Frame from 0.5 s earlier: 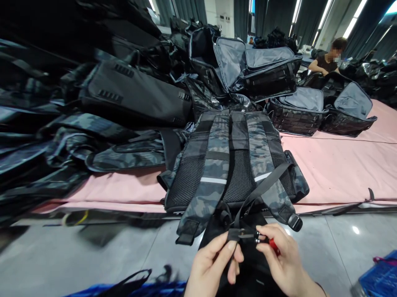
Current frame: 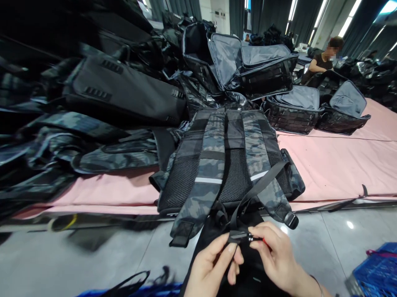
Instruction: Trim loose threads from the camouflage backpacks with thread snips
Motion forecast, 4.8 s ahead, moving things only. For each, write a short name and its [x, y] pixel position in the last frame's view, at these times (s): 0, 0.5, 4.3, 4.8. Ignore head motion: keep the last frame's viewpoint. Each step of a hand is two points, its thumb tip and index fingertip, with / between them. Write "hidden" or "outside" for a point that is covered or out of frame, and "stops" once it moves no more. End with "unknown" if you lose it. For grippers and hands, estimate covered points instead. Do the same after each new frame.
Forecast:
camouflage backpack: [231, 163] [230, 164] [228, 160] [224, 178]
red-handled thread snips: [253, 238] [272, 242] [303, 238] [299, 206]
left hand: [239, 244]/[239, 253] [251, 246]/[261, 249] unknown
right hand: [256, 245]/[249, 235] [256, 232]/[259, 243] [298, 228]/[298, 232] [291, 206]/[291, 195]

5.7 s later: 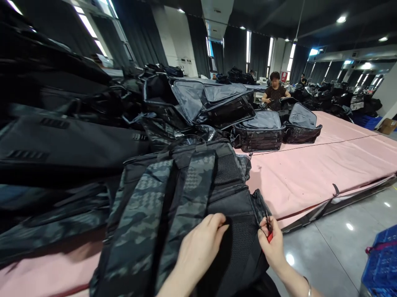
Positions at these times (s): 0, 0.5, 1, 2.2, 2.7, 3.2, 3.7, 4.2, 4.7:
camouflage backpack: [180, 231] [179, 240] [184, 239] [183, 233] [186, 228] [185, 224] [186, 208] [196, 190] [194, 193]
red-handled thread snips: [269, 229] [268, 225] [253, 216] [271, 220] [271, 221] [260, 215] [262, 209] [281, 223] [281, 218]
left hand: [219, 226]/[221, 226] [231, 219]/[234, 224] [232, 218]/[234, 222] [242, 220]/[245, 216] [248, 212]/[249, 216] [242, 215]/[243, 219] [242, 218]/[243, 219] [256, 239]/[265, 231] [251, 241]/[263, 235]
right hand: [260, 230]/[261, 226] [263, 226]/[262, 216] [256, 217]/[253, 217] [266, 209]/[264, 206] [267, 208]/[265, 205] [265, 218]/[260, 214] [265, 210]/[262, 209] [277, 221]/[276, 216] [274, 212]/[273, 207]

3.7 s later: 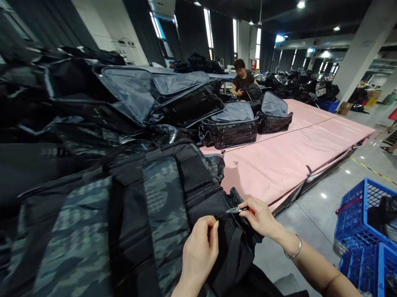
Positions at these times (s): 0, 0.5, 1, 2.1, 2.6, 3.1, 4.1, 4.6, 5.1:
camouflage backpack: [133, 239] [148, 211] [145, 216] [135, 256] outside outside [62, 294] [59, 295] outside
red-handled thread snips: [239, 210] [261, 218] [260, 213] [244, 195] [234, 214] [223, 223] [223, 232] [211, 251] [218, 243]
left hand: [216, 227]/[217, 227] [235, 244]/[244, 233] [231, 248]/[243, 237] [239, 217]/[241, 209] [219, 238]/[220, 221] [176, 268]/[185, 250] [191, 259]/[193, 261] [188, 262]/[191, 263] [186, 263]/[190, 263]
right hand: [242, 210]/[239, 209] [257, 218]/[255, 212] [253, 209]/[252, 204] [235, 200]/[237, 202] [224, 219]/[225, 216] [210, 234]/[212, 219] [208, 251]/[210, 232] [214, 254]/[216, 253] [212, 251]/[215, 253]

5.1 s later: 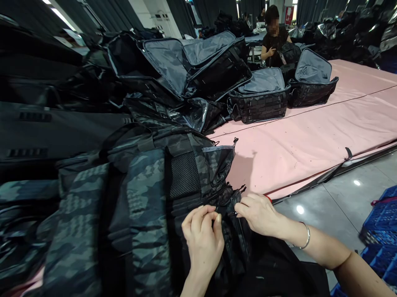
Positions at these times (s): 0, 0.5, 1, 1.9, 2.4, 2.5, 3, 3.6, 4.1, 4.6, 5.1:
camouflage backpack: [136, 221] [143, 221] [144, 221] [144, 222] [143, 225] [143, 226] [141, 235] [150, 279] [146, 292] [142, 287] [139, 290]
red-handled thread snips: [243, 208] [244, 199] [247, 197] [246, 199] [246, 199] [245, 199] [247, 201] [229, 239] [229, 249] [208, 242] [205, 242]
left hand: [217, 218]/[220, 219] [214, 221]/[210, 208] [218, 226]/[230, 218] [221, 219]/[223, 219] [226, 214]/[229, 215] [226, 213]/[230, 213] [217, 231]/[220, 232] [193, 276]/[194, 274] [192, 290]/[196, 289] [191, 286]/[195, 285] [189, 286]/[193, 285]
right hand: [238, 213]/[241, 215] [234, 202]/[234, 195] [237, 203]/[238, 197] [236, 205]/[236, 198] [236, 204]/[237, 198] [236, 204]/[237, 198] [236, 209]/[237, 201] [211, 264]/[215, 246] [219, 266]/[216, 247] [201, 256]/[206, 247] [199, 252]/[206, 245]

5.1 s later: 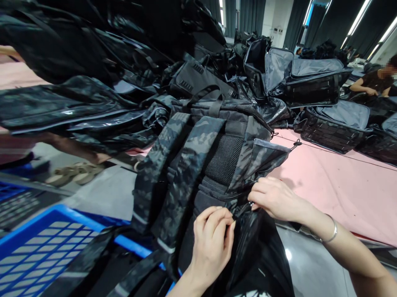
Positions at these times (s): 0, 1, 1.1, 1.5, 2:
red-handled thread snips: [254, 202] [268, 214] [268, 214] [263, 223] [262, 227]
left hand: [229, 222]/[233, 224] [233, 224]/[238, 227] [230, 227]/[235, 230] [220, 222]/[233, 221] [238, 205]/[233, 214]
right hand: [249, 205]/[253, 205] [252, 221]/[256, 215] [252, 221]/[256, 214] [245, 230]/[251, 224] [250, 228]/[249, 226]

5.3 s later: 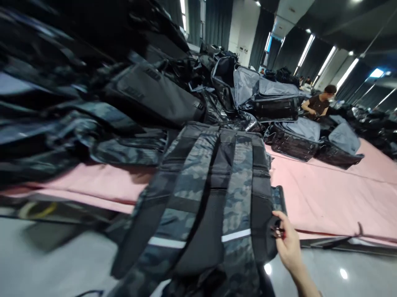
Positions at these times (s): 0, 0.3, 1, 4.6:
camouflage backpack: [214, 202] [205, 207] [205, 198] [216, 206]
red-handled thread snips: [279, 233] [274, 236] [272, 241] hidden

